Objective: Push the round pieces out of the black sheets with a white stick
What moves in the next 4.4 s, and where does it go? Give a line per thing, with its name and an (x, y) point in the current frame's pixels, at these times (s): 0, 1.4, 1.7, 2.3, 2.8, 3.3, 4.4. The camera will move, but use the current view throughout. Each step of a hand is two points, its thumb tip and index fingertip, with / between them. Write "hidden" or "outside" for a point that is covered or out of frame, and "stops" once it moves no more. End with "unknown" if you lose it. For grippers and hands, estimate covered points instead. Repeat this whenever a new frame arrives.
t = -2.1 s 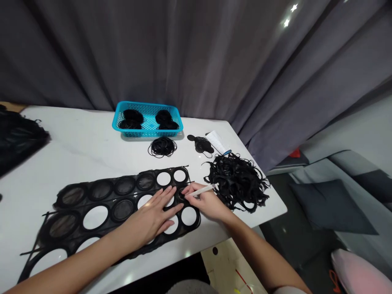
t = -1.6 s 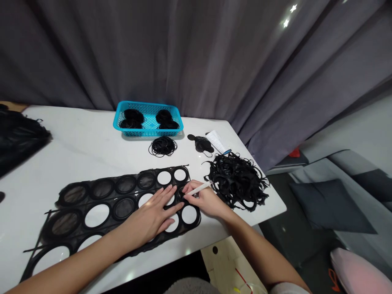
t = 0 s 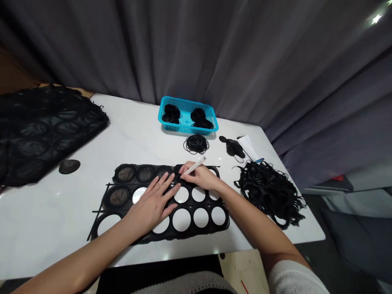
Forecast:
white stick: (195, 166) (175, 168) (174, 170) (175, 188) (174, 190) (199, 164) (156, 171)
left hand: (177, 203)/(181, 186) (160, 210)/(163, 188) (160, 209)/(163, 188) (157, 207)/(153, 181) (156, 208)/(153, 181) (157, 209)/(151, 180) (147, 214)/(145, 190)
right hand: (181, 176)/(183, 177) (163, 178)/(165, 180) (160, 182)/(162, 185) (164, 194)/(165, 200) (161, 201)/(165, 204) (184, 161)/(181, 165) (142, 182)/(145, 183)

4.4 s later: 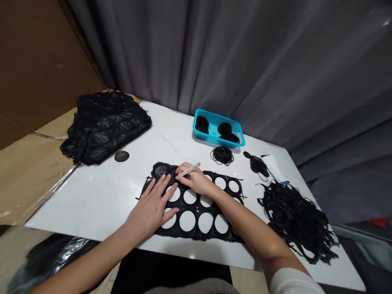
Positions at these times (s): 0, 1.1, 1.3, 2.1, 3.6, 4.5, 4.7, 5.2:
white stick: (190, 170) (211, 152) (193, 153) (173, 166) (168, 185) (328, 213) (332, 217) (267, 235)
bunch of black round pieces: hidden (198, 148) (177, 151) hidden hidden (275, 225) stops
left hand: (177, 207)/(178, 184) (177, 207)/(177, 185) (172, 201)/(169, 181) (159, 202)/(159, 184) (149, 219)/(151, 204) (158, 200)/(163, 189) (201, 219)/(211, 210) (214, 243)/(234, 230)
right hand: (177, 177)/(179, 179) (201, 149)/(200, 154) (183, 152)/(184, 156) (160, 175)/(163, 177) (153, 198)/(156, 201) (296, 201)/(299, 209) (306, 204)/(305, 208) (251, 222)/(248, 222)

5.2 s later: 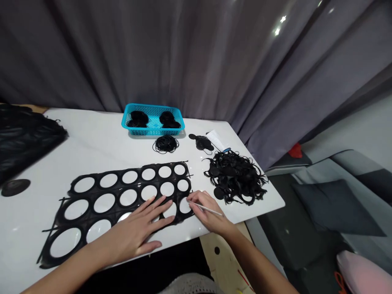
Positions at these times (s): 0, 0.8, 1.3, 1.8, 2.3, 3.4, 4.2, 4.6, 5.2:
white stick: (206, 208) (202, 196) (200, 174) (186, 169) (167, 176) (144, 192) (125, 219) (118, 224) (134, 193)
black sheet with round holes: (127, 204) (132, 204) (132, 204) (134, 202) (133, 205) (133, 207) stops
left hand: (160, 242)/(176, 218) (153, 246)/(167, 226) (148, 263)/(163, 230) (125, 230)/(134, 206) (120, 235)/(130, 211) (97, 258)/(108, 229) (67, 269)/(73, 235) (55, 275)/(59, 238) (48, 266)/(57, 239)
right hand: (191, 203)/(190, 205) (185, 197)/(189, 200) (182, 176)/(188, 180) (171, 172)/(177, 174) (151, 183)/(157, 184) (126, 202)/(133, 204) (102, 236)/(109, 237) (95, 241)/(100, 241) (114, 204)/(123, 206)

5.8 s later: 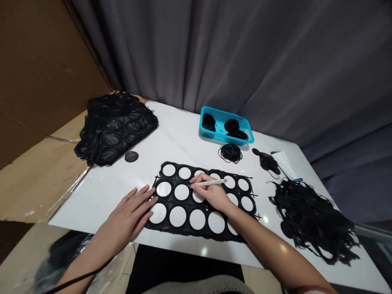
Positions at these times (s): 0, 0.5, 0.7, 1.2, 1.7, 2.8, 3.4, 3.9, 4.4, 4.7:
white stick: (209, 183) (210, 182) (209, 182) (211, 181) (211, 182) (181, 194) (191, 181) (219, 161) (186, 171) (185, 172)
left hand: (152, 213)/(160, 199) (153, 214)/(158, 201) (153, 212)/(158, 201) (153, 212)/(161, 195) (151, 212)/(163, 197) (152, 213)/(160, 202) (152, 213)/(160, 202) (160, 195)/(165, 183) (165, 193)/(171, 187) (165, 195)/(171, 187)
right hand: (192, 185)/(196, 190) (192, 184)/(196, 188) (191, 183)/(196, 187) (192, 181)/(197, 186) (193, 183)/(196, 187) (164, 198)/(169, 200) (184, 170)/(180, 170) (203, 160)/(210, 164) (171, 175)/(173, 177) (170, 176)/(171, 178)

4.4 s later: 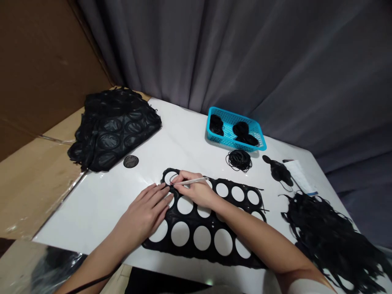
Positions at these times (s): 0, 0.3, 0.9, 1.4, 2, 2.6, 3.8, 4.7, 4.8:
white stick: (191, 181) (190, 183) (219, 152) (231, 168) (209, 183) (207, 186) (245, 177) (236, 178) (260, 166)
left hand: (167, 206)/(174, 198) (167, 207)/(174, 198) (167, 206)/(174, 198) (174, 208)/(181, 195) (179, 212)/(187, 194) (179, 211)/(186, 194) (194, 212)/(202, 199) (197, 211)/(208, 200) (197, 211)/(207, 200)
right hand: (175, 186)/(176, 188) (174, 186)/(174, 188) (209, 147)/(207, 149) (213, 168)/(220, 172) (192, 186)/(196, 189) (191, 187)/(195, 190) (225, 178)/(229, 182) (228, 172)/(225, 175) (249, 160)/(248, 165)

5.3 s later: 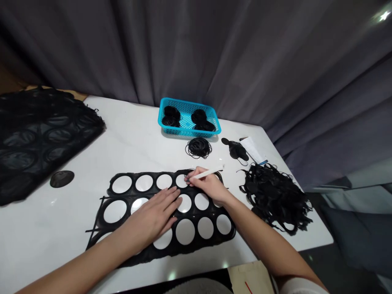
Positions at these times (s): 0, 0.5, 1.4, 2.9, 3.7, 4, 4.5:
white stick: (206, 173) (200, 184) (246, 166) (252, 170) (249, 176) (247, 177) (228, 182)
black sheet with round holes: (168, 210) (167, 209) (167, 205) (169, 208) (174, 210) (175, 212) (174, 216)
thin black rings: hidden hidden (222, 164) (232, 166) (228, 173) (228, 175) (207, 189)
left hand: (175, 215)/(185, 200) (176, 215)/(184, 200) (191, 209)/(199, 195) (178, 259)/(191, 236) (158, 282)/(177, 256) outside/(151, 267) outside/(98, 276)
right hand: (189, 178)/(194, 180) (184, 188)/(188, 192) (229, 160)/(234, 162) (235, 163)/(237, 165) (229, 169)/(231, 170) (230, 171)/(232, 171) (211, 187)/(216, 187)

